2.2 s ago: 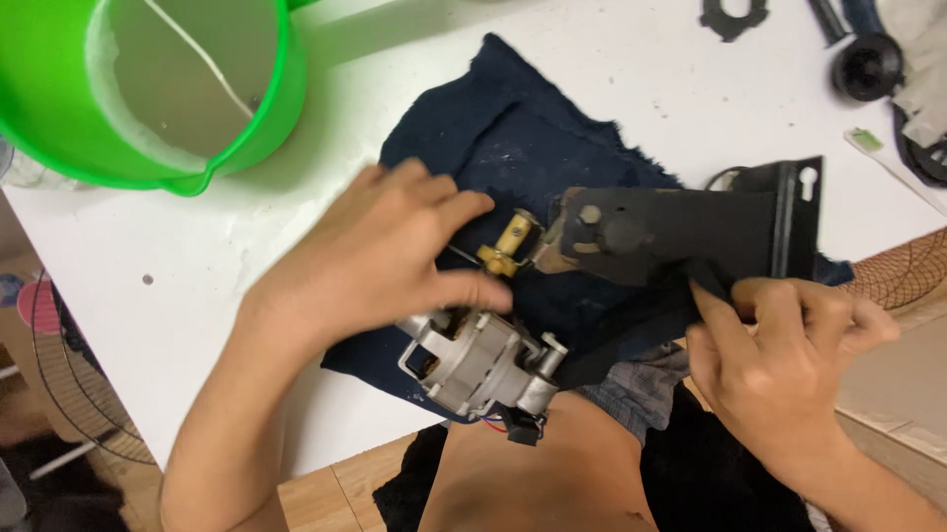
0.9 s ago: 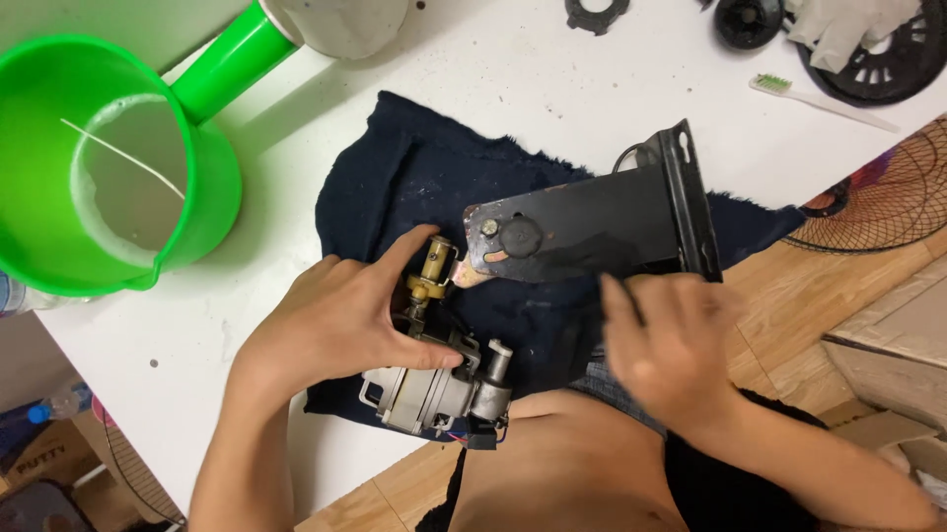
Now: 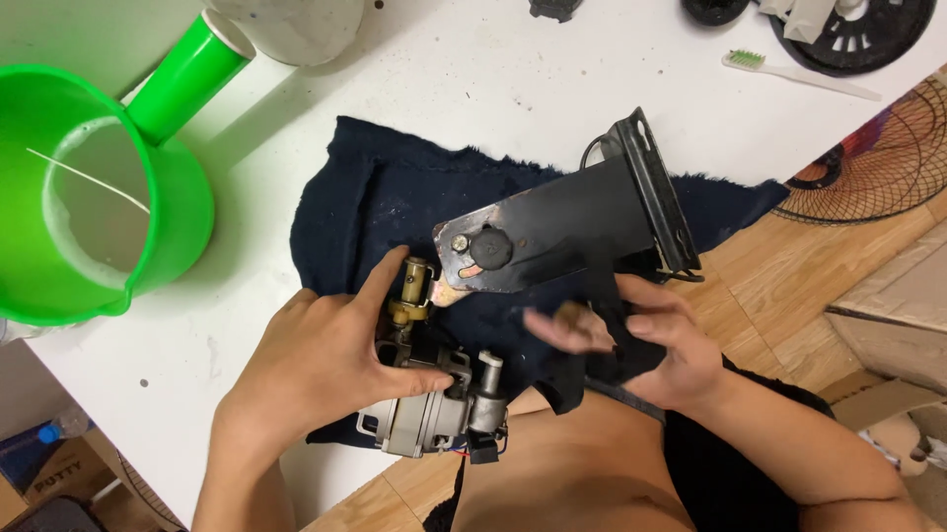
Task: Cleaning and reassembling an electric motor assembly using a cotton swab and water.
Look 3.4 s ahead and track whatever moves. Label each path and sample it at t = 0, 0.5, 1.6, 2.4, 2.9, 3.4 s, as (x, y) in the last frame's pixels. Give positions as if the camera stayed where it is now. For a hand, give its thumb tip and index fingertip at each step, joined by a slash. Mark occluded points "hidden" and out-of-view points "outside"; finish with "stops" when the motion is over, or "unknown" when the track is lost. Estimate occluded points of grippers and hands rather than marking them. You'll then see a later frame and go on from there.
fan motor assembly with black bracket: (448, 290) (434, 293) (441, 289) (454, 274) (460, 272) (435, 287)
black wiping rag: (618, 337) (537, 424) (653, 385) (479, 350) (424, 293) hidden
left hand: (446, 379)/(404, 248) (488, 411)/(506, 343) (556, 447)/(541, 460) (528, 458)/(520, 414) (534, 442)/(528, 396) (482, 436)/(499, 415)
right hand: (615, 328)/(601, 326) (568, 418)/(512, 397) (647, 368)/(666, 350) (458, 289)/(489, 309) (448, 282)/(488, 317) unknown

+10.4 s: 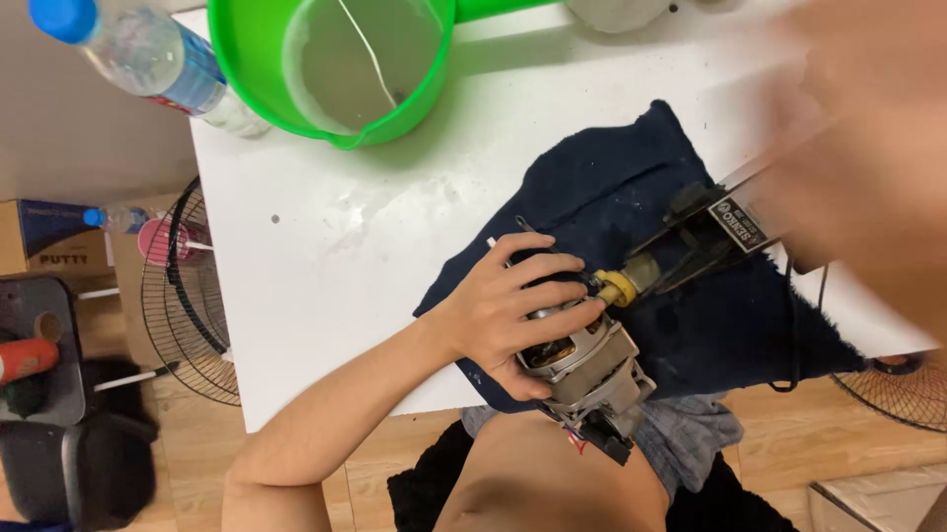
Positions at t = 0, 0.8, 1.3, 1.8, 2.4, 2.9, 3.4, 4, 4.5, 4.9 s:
fan motor assembly with black bracket: (636, 278) (600, 278) (617, 281) (628, 283) (616, 281) (613, 283) (608, 281) (606, 286) (610, 281) (618, 276)
white toothbrush with dark bristles: (368, 49) (394, 48) (429, 24) outside outside outside (368, 13) outside (438, 42) (558, 44)
left hand: (547, 400)/(598, 313) (555, 365)/(577, 305) (540, 374)/(583, 305) (537, 379)/(582, 308) (548, 372)/(581, 306) (551, 370)/(581, 306) (558, 367)/(582, 307) (557, 364)/(582, 305) (559, 364)/(585, 304) (547, 371)/(586, 304)

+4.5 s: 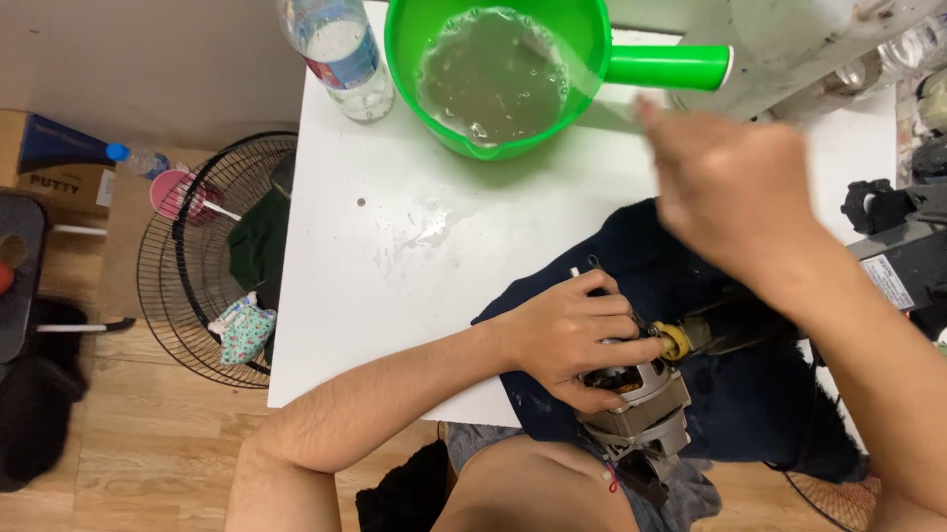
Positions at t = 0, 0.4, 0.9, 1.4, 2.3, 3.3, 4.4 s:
fan motor assembly with black bracket: (692, 334) (705, 331) (724, 332) (719, 334) (719, 327) (716, 325) (728, 334)
white toothbrush with dark bristles: (610, 95) (742, 129) (788, 374) (726, 372) (729, 356) (774, 382) (850, 359)
left hand: (628, 401)/(661, 350) (627, 403)/(665, 350) (641, 402)/(666, 352) (637, 438)/(666, 366) (636, 430)/(661, 364) (637, 422)/(657, 362) (630, 402)/(648, 347)
right hand: (667, 127)/(644, 116) (784, 168)/(767, 122) (887, 462)/(861, 440) (677, 436)/(703, 418) (717, 426)/(722, 404) (791, 472)/(782, 446) (807, 336)/(809, 325)

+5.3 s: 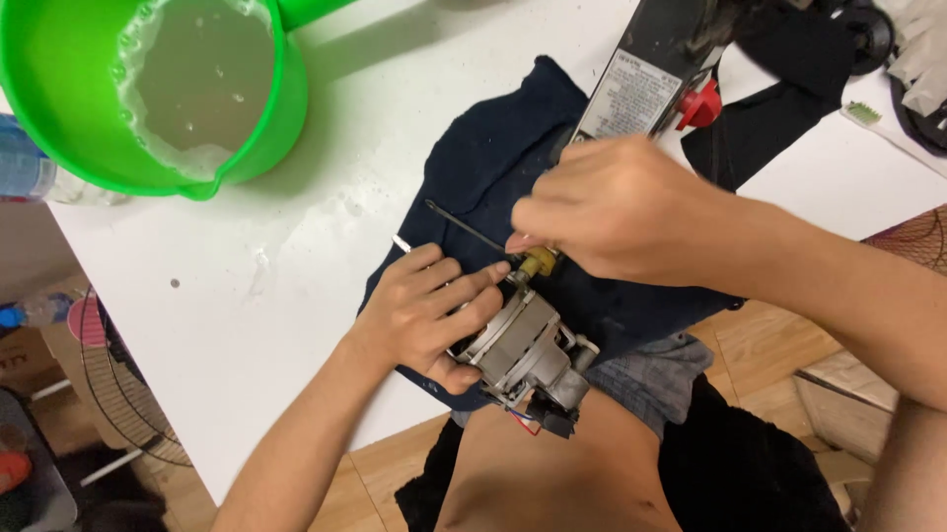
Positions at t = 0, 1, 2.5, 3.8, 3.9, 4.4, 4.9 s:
fan motor assembly with black bracket: (542, 263) (530, 294) (527, 267) (530, 236) stops
white toothbrush with dark bristles: hidden hidden hidden (590, 167) (583, 165) (547, 153) (516, 165)
right hand: (504, 226)/(593, 233) (486, 225)/(477, 255) (545, 194)/(510, 232) (626, 183)/(595, 209) (617, 184)/(578, 191) (552, 170)/(500, 190) (524, 148)/(507, 181)

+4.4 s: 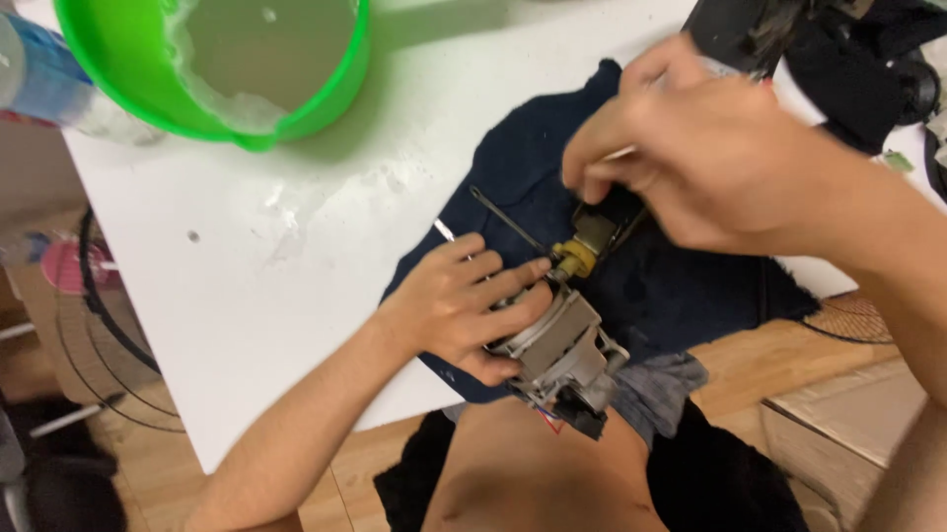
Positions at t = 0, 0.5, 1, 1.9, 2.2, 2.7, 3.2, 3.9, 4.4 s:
fan motor assembly with black bracket: (590, 236) (593, 234) (593, 238) (590, 238) (589, 240) (593, 199) (587, 236) stops
white toothbrush with dark bristles: (621, 152) (605, 158) (611, 158) (642, 105) (571, 163) (599, 199) (624, 271) (685, 207) (674, 189)
left hand: (523, 371)/(547, 295) (523, 368)/(550, 294) (522, 370)/(550, 295) (523, 370)/(549, 296) (520, 370)/(550, 296) (527, 371)/(550, 299) (528, 371)/(554, 299) (552, 389)/(572, 307) (555, 400)/(599, 322)
right hand: (621, 170)/(567, 184) (615, 142)/(594, 173) (626, 128)/(605, 163) (615, 138)/(572, 138) (628, 136)/(580, 152) (578, 238)/(576, 259) (619, 319)/(643, 355) (691, 203)/(673, 235) (707, 194)/(707, 229)

